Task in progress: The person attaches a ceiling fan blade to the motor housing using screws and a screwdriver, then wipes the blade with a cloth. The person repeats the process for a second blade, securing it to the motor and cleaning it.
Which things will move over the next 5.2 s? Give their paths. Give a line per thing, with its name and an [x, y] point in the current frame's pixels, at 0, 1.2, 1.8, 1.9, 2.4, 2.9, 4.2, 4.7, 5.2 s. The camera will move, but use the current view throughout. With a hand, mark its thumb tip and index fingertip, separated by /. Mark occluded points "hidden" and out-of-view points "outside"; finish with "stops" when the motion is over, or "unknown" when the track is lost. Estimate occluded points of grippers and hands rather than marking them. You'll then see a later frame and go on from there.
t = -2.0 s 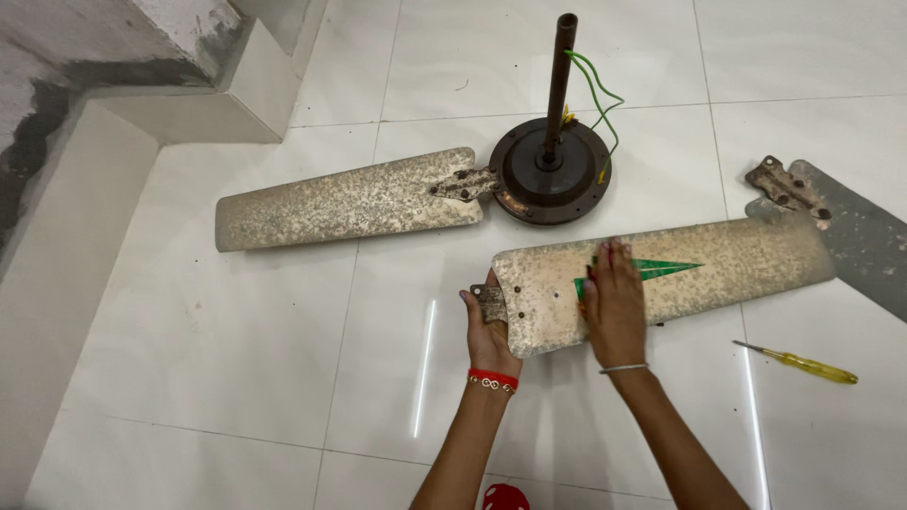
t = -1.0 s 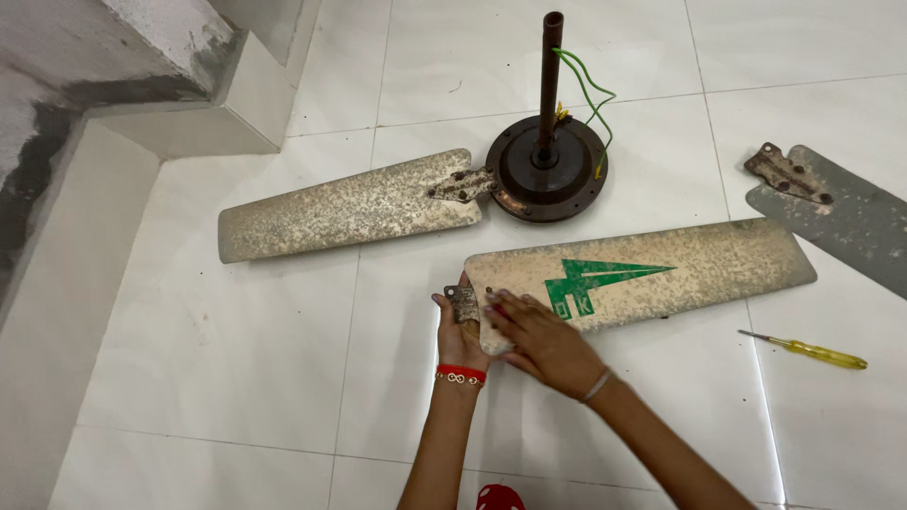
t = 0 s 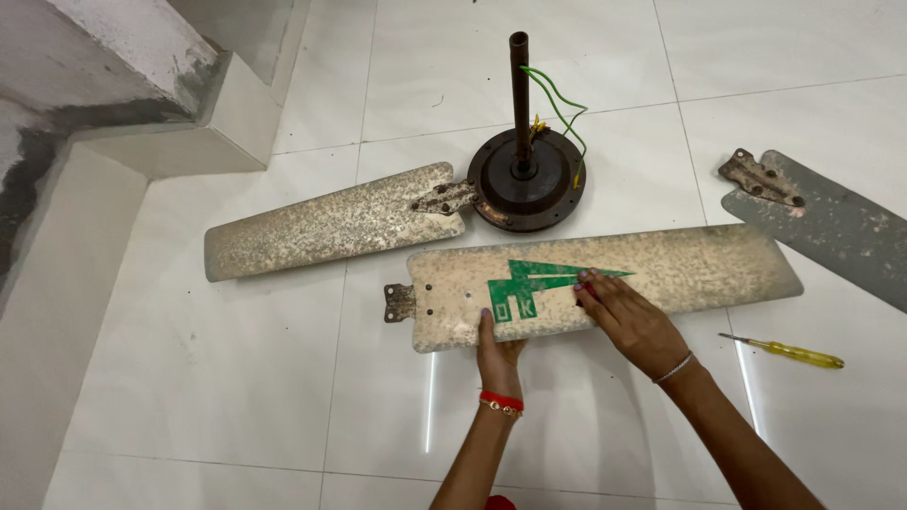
speckled fan blade with green logo: [595, 283] [577, 287] [542, 278] [555, 273] [494, 299] [495, 304] [624, 277] [601, 271] [588, 278]
red and orange patterned cloth: [592, 286] [613, 256] [617, 278] [621, 277] [671, 266] [635, 251] [574, 237] [623, 246] [635, 250]
left hand: [486, 311]/[498, 304] [500, 316]/[525, 305] [470, 301]/[494, 290] [484, 303]/[500, 290] [528, 308]/[539, 299] [524, 316]/[534, 305] [501, 298]/[512, 286] [508, 299]/[540, 290] [503, 310]/[531, 297]
right hand: [590, 310]/[575, 281] [579, 270]/[583, 229] [594, 299]/[579, 266] [603, 296]/[585, 267] [627, 263]/[653, 221] [605, 247]/[619, 208] [547, 265]/[540, 222] [578, 257]/[590, 216] [594, 252]/[601, 215]

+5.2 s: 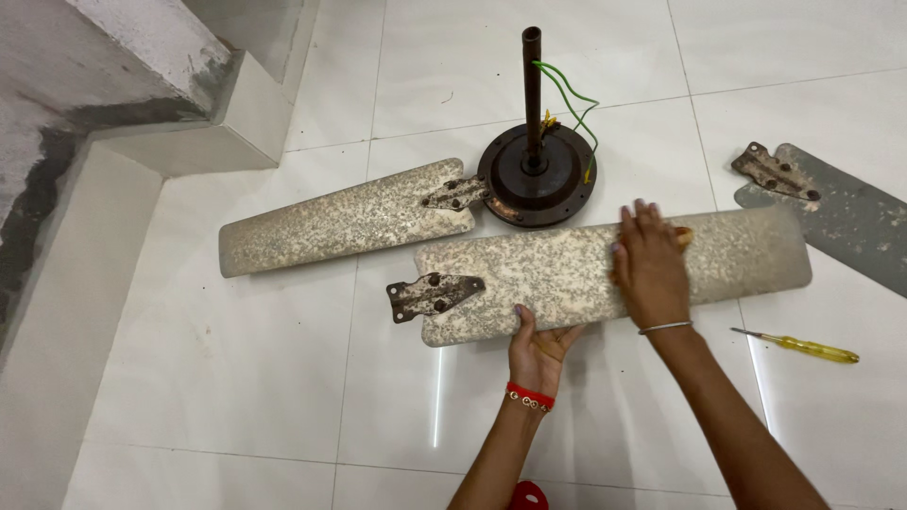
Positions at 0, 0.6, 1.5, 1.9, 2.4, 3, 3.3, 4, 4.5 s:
speckled fan blade with green logo: [605, 272] [617, 278] [630, 258] [622, 264] [640, 275] [640, 268] [644, 263] [649, 275] [647, 280]
red and orange patterned cloth: [655, 244] [645, 244] [648, 262] [587, 255] [589, 241] [554, 281] [499, 293] [501, 262] [553, 286]
left hand: [519, 304]/[547, 291] [532, 306]/[560, 292] [420, 287]/[440, 258] [433, 292]/[453, 262] [451, 293]/[473, 265] [453, 290]/[471, 260] [460, 281]/[480, 249] [505, 300]/[503, 289] [510, 296]/[494, 284]
right hand: [612, 245]/[620, 208] [604, 249]/[615, 210] [642, 294]/[610, 263] [572, 265]/[579, 237] [581, 271]/[568, 242] [543, 309]/[535, 287] [500, 331]/[489, 312] [503, 277]/[493, 250] [549, 312]/[543, 279]

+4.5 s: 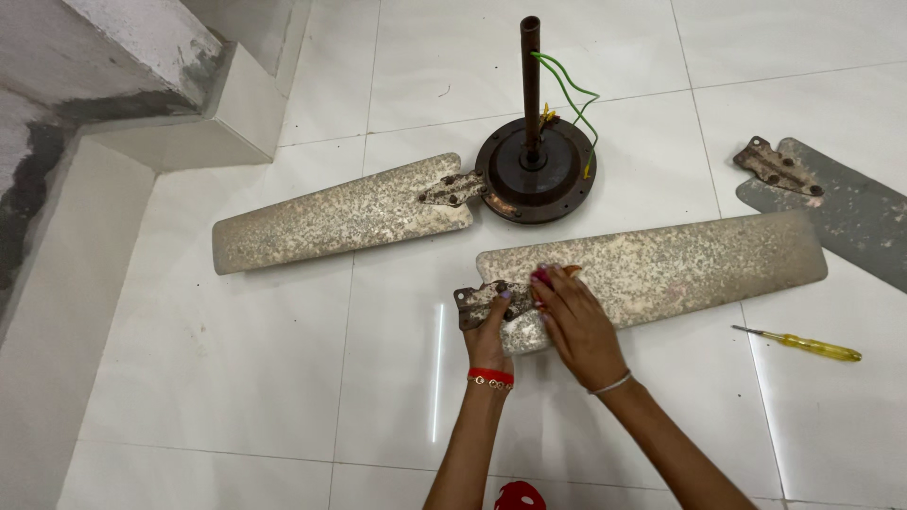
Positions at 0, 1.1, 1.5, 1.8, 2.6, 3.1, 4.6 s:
speckled fan blade with green logo: [646, 275] [606, 258] [591, 271] [642, 253] [572, 258] [513, 278] [573, 256]
red and orange patterned cloth: [551, 282] [569, 276] [669, 241] [589, 241] [632, 251] [656, 240] [654, 215]
left hand: [508, 292]/[491, 280] [529, 291]/[557, 274] [538, 287]/[546, 272] [557, 280]/[577, 266] [500, 285]/[510, 275] [533, 287]/[544, 274] [490, 283]/[495, 270]
right hand: [548, 308]/[541, 275] [572, 295]/[563, 271] [636, 273]/[653, 220] [581, 261]/[579, 226] [631, 271]/[611, 240] [632, 278]/[630, 234] [655, 222]/[633, 196]

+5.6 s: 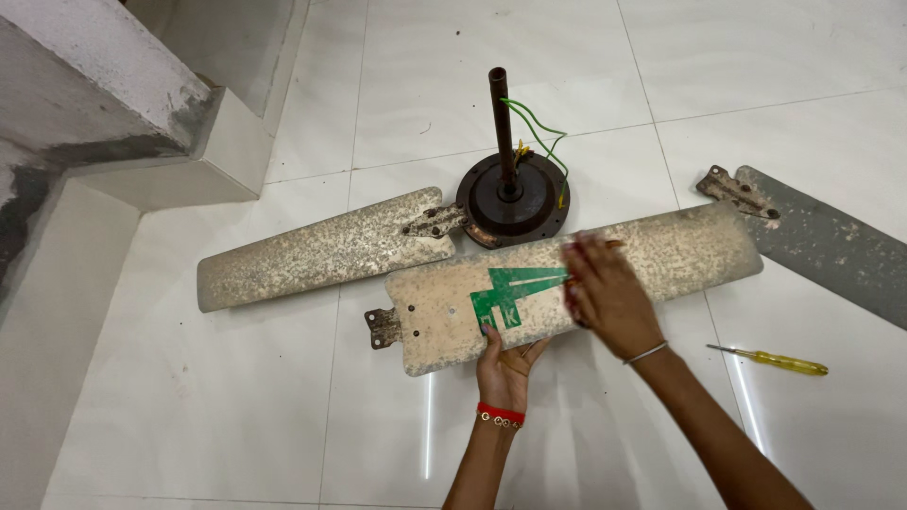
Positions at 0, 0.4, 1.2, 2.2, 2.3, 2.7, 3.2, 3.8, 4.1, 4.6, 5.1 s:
speckled fan blade with green logo: [570, 280] [588, 283] [489, 295] [517, 301] [517, 299] [509, 296] [619, 281] [624, 279] [634, 294] [638, 301] [628, 290]
red and orange patterned cloth: [587, 269] [515, 278] [640, 288] [571, 271] [569, 269] [544, 300] [616, 288] [480, 288] [460, 296] [476, 283] [488, 277]
left hand: [486, 326]/[507, 308] [496, 321]/[517, 305] [490, 303]/[502, 290] [504, 313]/[520, 298] [504, 313]/[520, 299] [502, 305]/[532, 295] [401, 320]/[443, 290] [443, 319]/[487, 292] [439, 328]/[482, 295] [456, 319]/[505, 297] [453, 326]/[489, 297]
right hand: [573, 286]/[572, 243] [506, 314]/[506, 264] [626, 311]/[620, 270] [549, 301]/[563, 251] [549, 302]/[559, 249] [524, 341]/[530, 276] [613, 312]/[589, 287] [473, 315]/[464, 267] [458, 332]/[441, 293] [466, 317]/[457, 273] [473, 306]/[468, 261]

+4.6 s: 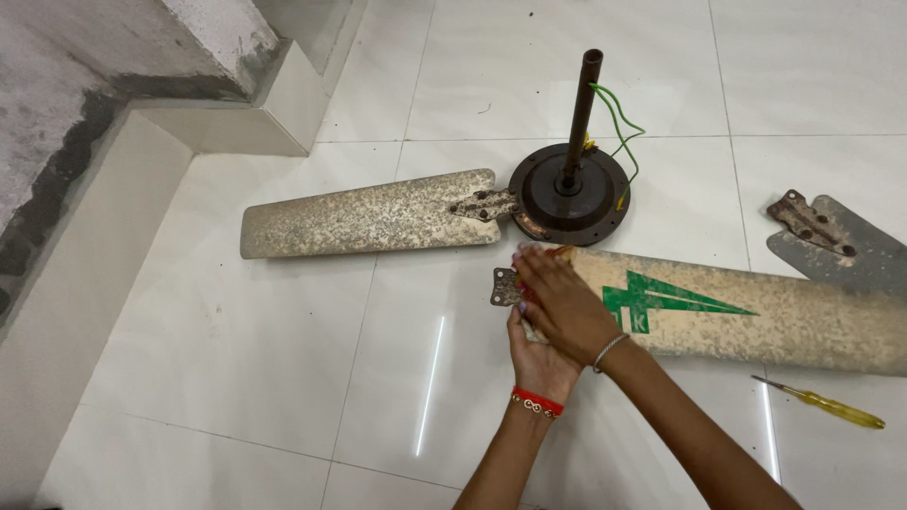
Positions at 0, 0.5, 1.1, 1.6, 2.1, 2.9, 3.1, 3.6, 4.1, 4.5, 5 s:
speckled fan blade with green logo: [711, 312] [703, 299] [716, 317] [694, 270] outside [815, 241] [803, 244] [825, 261] [821, 269] stops
red and orange patterned cloth: [539, 269] [552, 265] [565, 273] [673, 317] [804, 371] stops
dark fan motor with downrod and one blade: [570, 194] [570, 194] [570, 194] [570, 194] [570, 194] [573, 184] [570, 186] [587, 194] [610, 192] [607, 192] [606, 184]
left hand: [509, 304]/[561, 289] [505, 311]/[545, 286] [516, 316]/[558, 294] [509, 304]/[540, 279] [634, 294]/[673, 274] [578, 232]/[519, 224] [574, 231]/[516, 223] [584, 242]/[530, 225] [589, 232]/[542, 212] [598, 238]/[559, 243] [592, 236]/[551, 224]
right hand: [523, 303]/[518, 257] [531, 293]/[532, 245] [545, 307]/[544, 257] [769, 335]/[765, 306] [782, 326]/[769, 298] [767, 261]/[740, 246] [755, 262]/[728, 243] [785, 280]/[754, 261] [794, 285]/[760, 268] [797, 287]/[759, 270] [773, 287]/[740, 273]

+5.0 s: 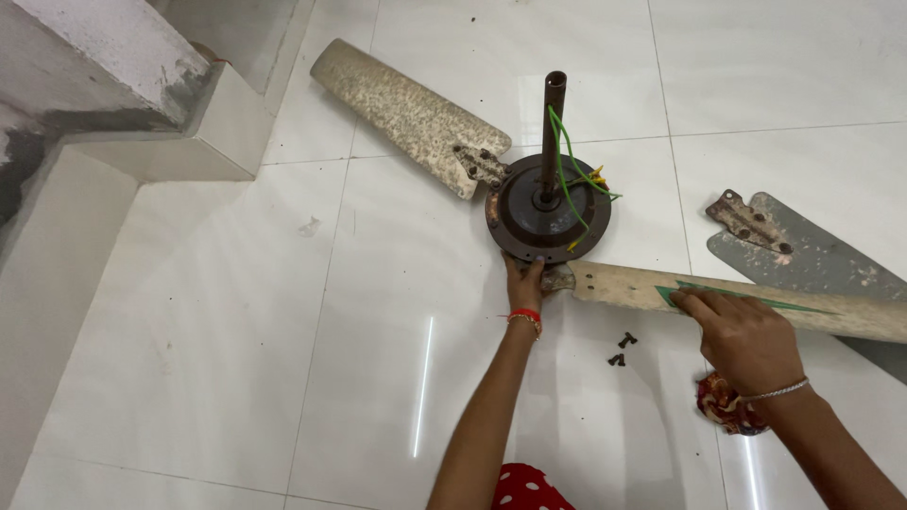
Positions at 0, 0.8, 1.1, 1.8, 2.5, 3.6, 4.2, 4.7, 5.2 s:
speckled fan blade with green logo: [744, 302] [685, 294] [624, 279] [466, 255] [388, 355] [401, 345] [401, 345] [396, 343] [389, 350]
small dark screw: [631, 337] [631, 337] [631, 337] [631, 337] [631, 337] [636, 327] [634, 327] [521, 299] [518, 286]
left hand: [543, 257]/[504, 245] [476, 257]/[467, 237] [454, 250]/[472, 234] [504, 252]/[436, 170] [453, 364]/[438, 268] [587, 347]/[599, 313] [537, 302]/[544, 290] [470, 251]/[446, 251] [473, 248]/[448, 271]
right hand: [712, 310]/[680, 297] [637, 294]/[607, 279] [526, 255]/[510, 217] [482, 205]/[491, 187] [479, 298]/[472, 304] [639, 319]/[637, 309] [642, 329]/[636, 322] [528, 300]/[519, 295] [527, 279]/[519, 272]

